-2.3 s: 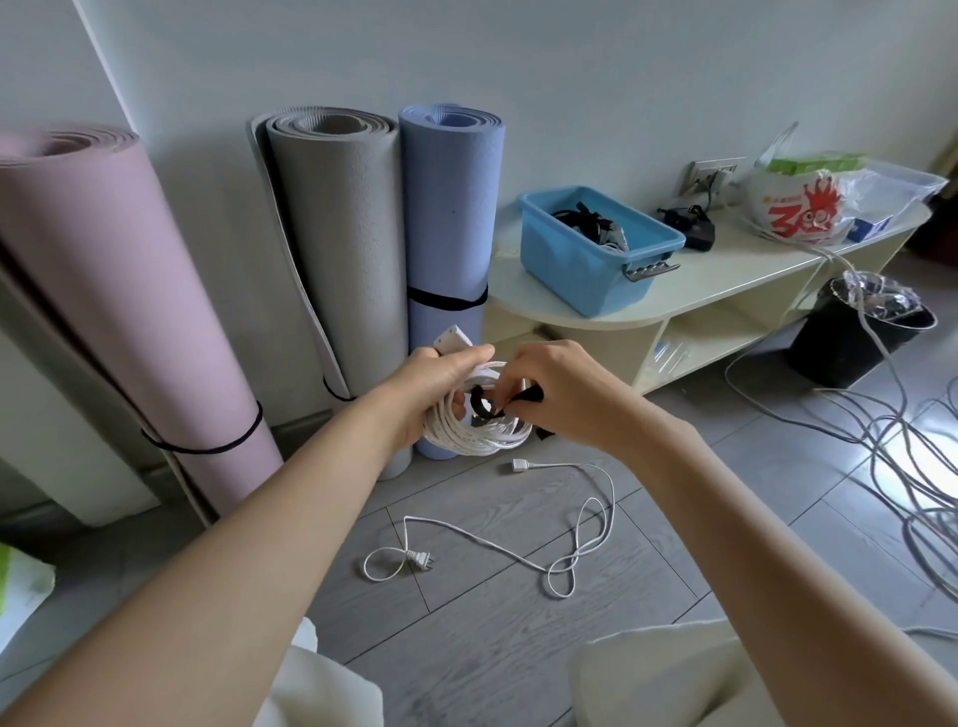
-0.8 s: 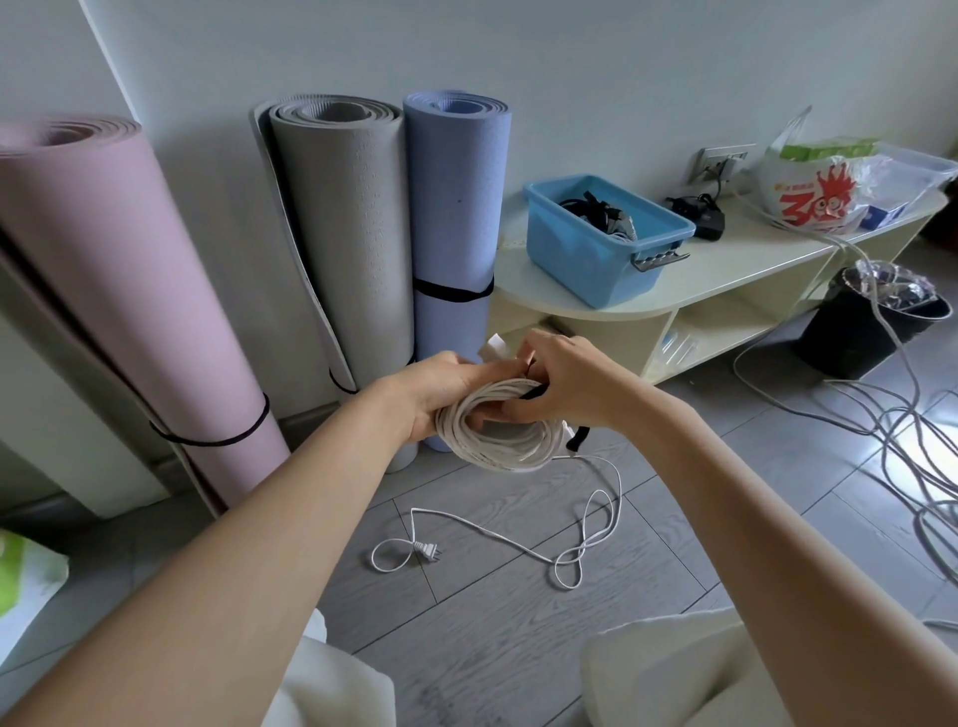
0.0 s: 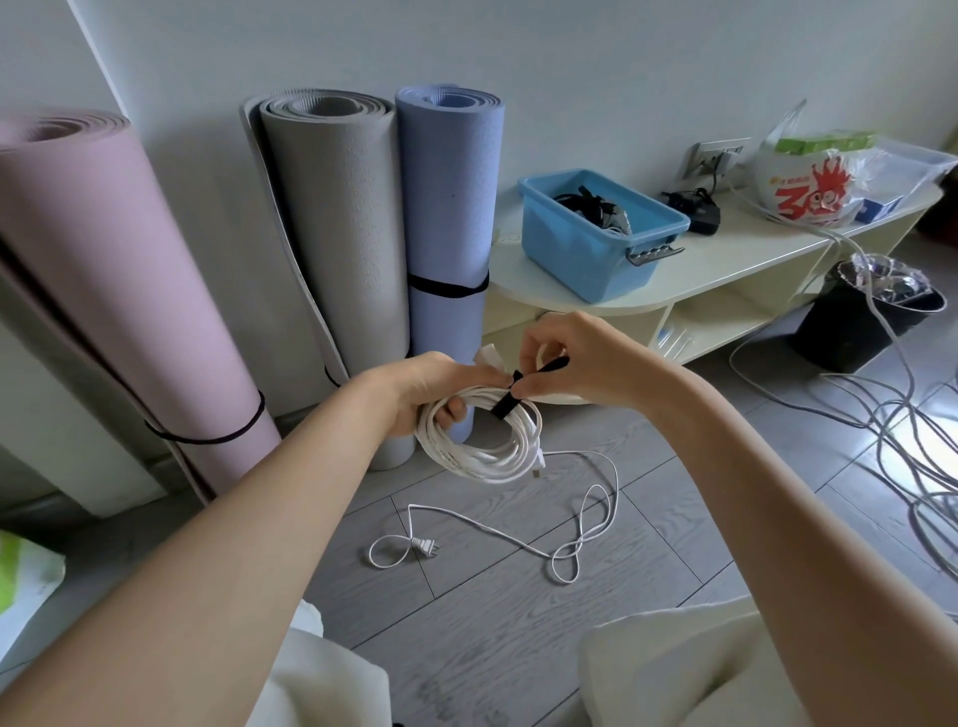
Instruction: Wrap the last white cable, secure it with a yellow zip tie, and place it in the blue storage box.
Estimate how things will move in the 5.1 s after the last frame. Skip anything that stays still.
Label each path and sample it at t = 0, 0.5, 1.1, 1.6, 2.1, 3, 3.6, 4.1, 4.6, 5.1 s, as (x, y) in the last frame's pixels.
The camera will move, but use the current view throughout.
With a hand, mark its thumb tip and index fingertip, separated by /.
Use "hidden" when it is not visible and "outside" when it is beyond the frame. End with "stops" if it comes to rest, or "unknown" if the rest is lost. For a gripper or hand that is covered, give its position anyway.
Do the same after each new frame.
thick white extension cable coil: (482, 433) (493, 413) (506, 388) (512, 384) (522, 362) (488, 370) (482, 376) (488, 386) (514, 361) (553, 239)
black velcro strap: (512, 397) (515, 375) (520, 351) (521, 346) (528, 329) (494, 348) (495, 340) (499, 353) (522, 327) (553, 206)
left hand: (514, 382)/(494, 395) (510, 374)/(512, 385) (516, 344)/(518, 356) (517, 337)/(526, 343) (513, 314)/(527, 327) (495, 323)/(498, 327) (485, 328)/(489, 337) (507, 342)/(499, 352) (514, 311)/(521, 320) (549, 190)/(548, 202)
right hand: (508, 395)/(527, 381) (519, 359)/(543, 356) (524, 325)/(542, 328) (514, 335)/(522, 335) (521, 342)/(515, 348) (519, 348)/(500, 309) (489, 343)/(485, 335) (488, 338)/(507, 321) (514, 307)/(501, 321) (558, 217)/(555, 211)

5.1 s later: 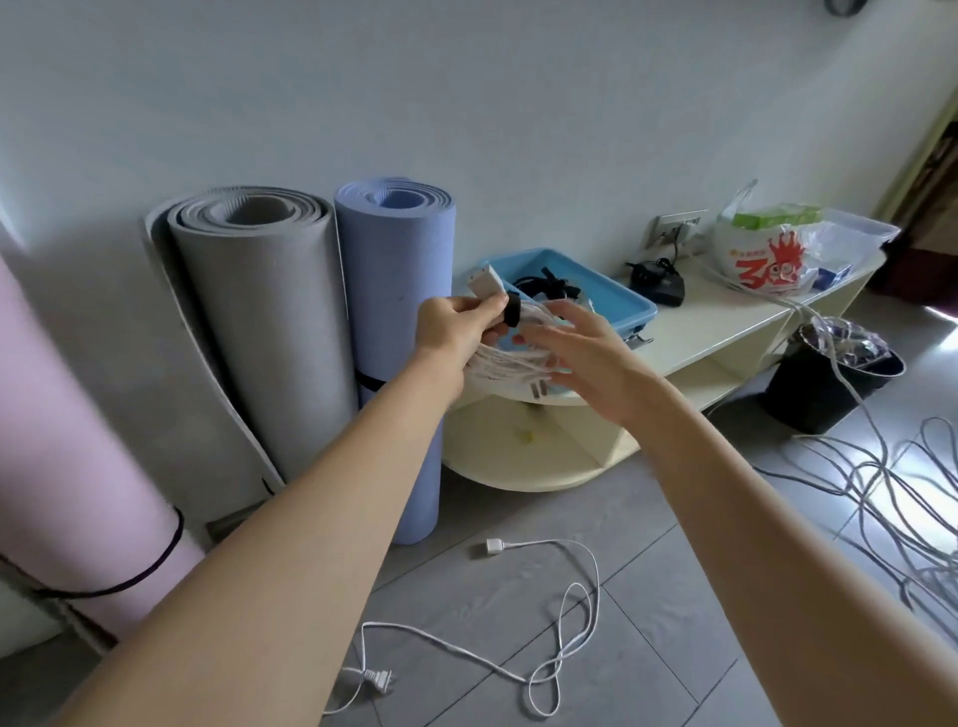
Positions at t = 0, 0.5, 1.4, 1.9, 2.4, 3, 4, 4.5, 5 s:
thick white extension cable coil: (513, 345) (551, 280) hidden hidden hidden (537, 314) stops
black velcro strap: (512, 310) (560, 262) hidden hidden hidden (535, 294) stops
thin white extension cable: (528, 681) (528, 681) (528, 681) (528, 681) (516, 640) outside outside outside (508, 626)
left hand: (506, 297)/(506, 309) (535, 298)/(545, 297) (484, 480)/(500, 486) (470, 570)/(477, 573) (477, 543)/(478, 533) (448, 409)/(463, 448) (356, 444)/(393, 452) (473, 460)/(484, 503) (386, 514)/(415, 535)
right hand: (517, 329)/(514, 318) (577, 270)/(602, 268) (521, 466)/(514, 444) (499, 554)/(475, 529) (468, 557)/(474, 556) (455, 420)/(435, 467) (504, 433)/(470, 442) (453, 547)/(525, 565) (488, 436)/(476, 471)

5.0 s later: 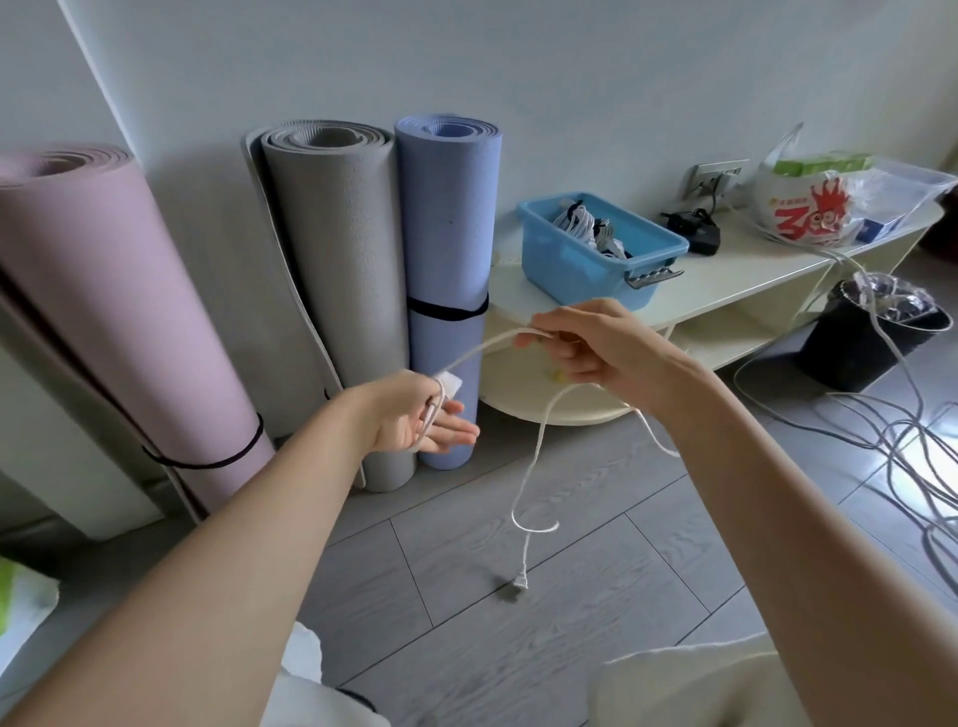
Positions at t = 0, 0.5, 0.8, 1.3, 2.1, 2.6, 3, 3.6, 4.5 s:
thin white extension cable: (551, 408) (521, 453) (501, 414) (512, 379) (474, 380) (518, 409) (476, 374) (453, 356) (422, 381)
left hand: (438, 401)/(464, 417) (440, 300)/(456, 311) (496, 298)/(510, 319) (503, 398)/(501, 427) (392, 292)/(406, 301) (528, 425)/(530, 472) (441, 414)/(442, 433) (409, 286)/(433, 268) (404, 357)/(432, 348)
right hand: (529, 322)/(519, 352) (489, 441)/(493, 482) (494, 418)/(556, 453) (554, 371)/(572, 373) (495, 399)/(490, 409) (531, 393)/(521, 390) (519, 366)/(540, 368) (509, 435)/(548, 460) (538, 342)/(584, 365)

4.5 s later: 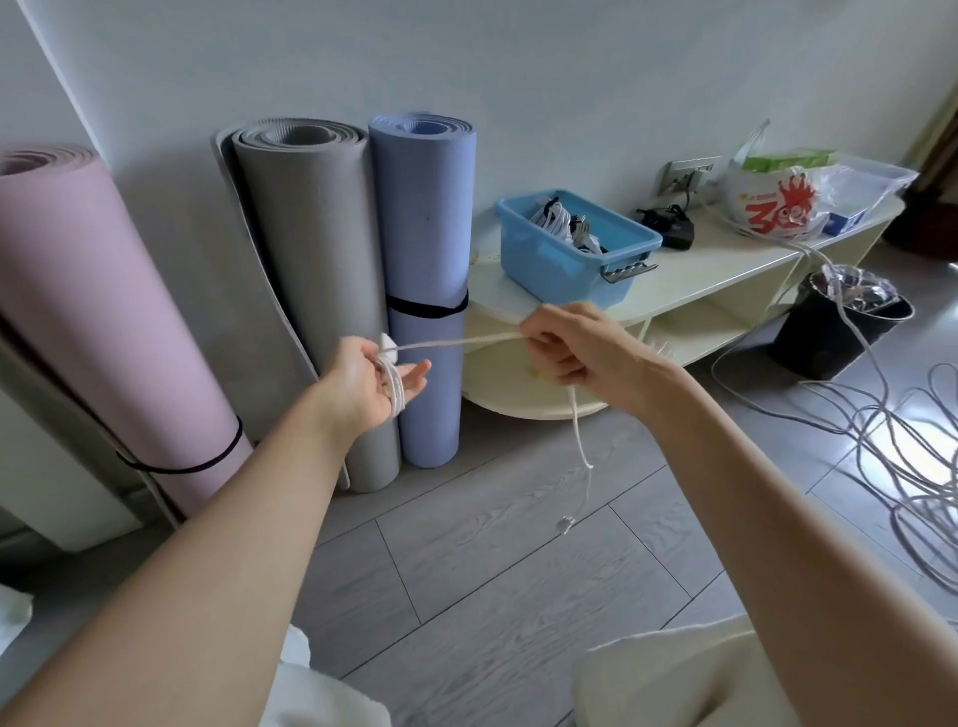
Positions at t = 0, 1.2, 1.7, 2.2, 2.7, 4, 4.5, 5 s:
thin white extension cable: (398, 372) (419, 348) (479, 380) (399, 367) (443, 308) (464, 392) (485, 380) (497, 404)
left hand: (385, 353)/(414, 344) (386, 288)/(435, 311) (475, 265)/(555, 383) (374, 298)/(424, 340) (389, 230)/(505, 266) (515, 322)/(524, 359) (532, 340)/(523, 359) (490, 366)/(487, 393)
right hand: (516, 334)/(559, 354) (490, 357)/(518, 392) (499, 419)/(515, 418) (487, 316)/(535, 352) (473, 420)/(542, 451) (506, 321)/(472, 301) (501, 312)/(500, 345) (548, 361)/(536, 397)

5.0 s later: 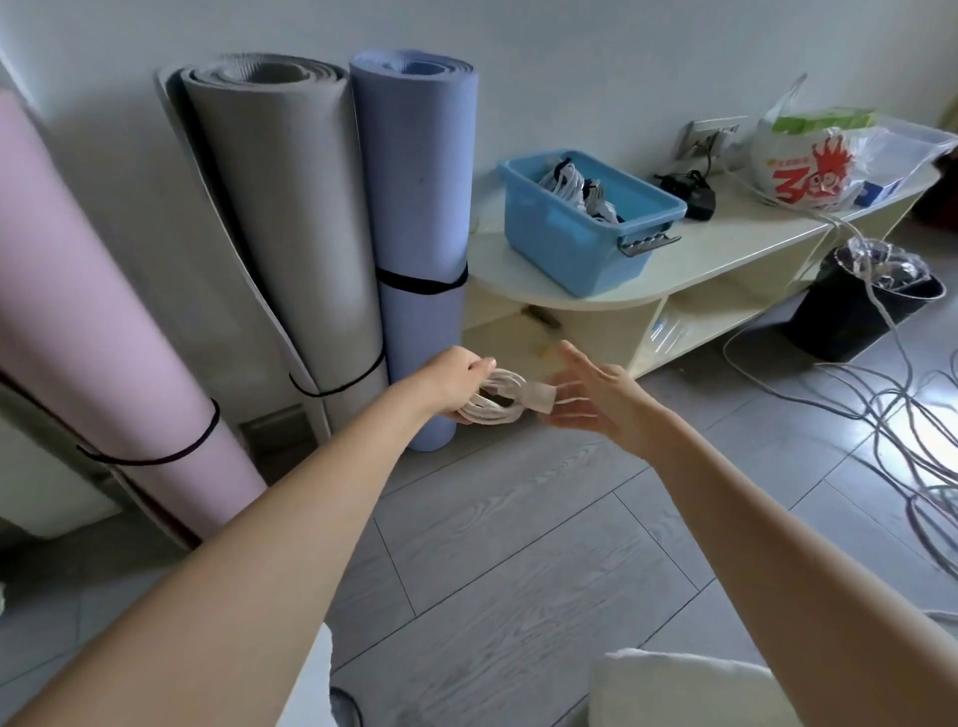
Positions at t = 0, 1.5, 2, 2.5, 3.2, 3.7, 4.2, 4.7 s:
thin white extension cable: (495, 397) (489, 385) (461, 410) (494, 386) (474, 382) (479, 391) (487, 397) (498, 392)
yellow cable tie: hidden (515, 337) (462, 373) (533, 312) (488, 374) (502, 333) (491, 325) (502, 328)
left hand: (489, 354)/(484, 386) (483, 352)/(482, 369) (473, 363)/(480, 388) (500, 363)/(505, 370) (490, 329)/(475, 376) (492, 361)/(496, 377) (507, 392)/(509, 390) (509, 378)/(489, 373)
right hand: (553, 349)/(539, 389) (509, 369)/(512, 368) (452, 394)/(483, 388) (504, 325)/(524, 322) (487, 366)/(504, 345) (491, 349)/(489, 305) (479, 340)/(483, 288) (496, 324)/(504, 282)

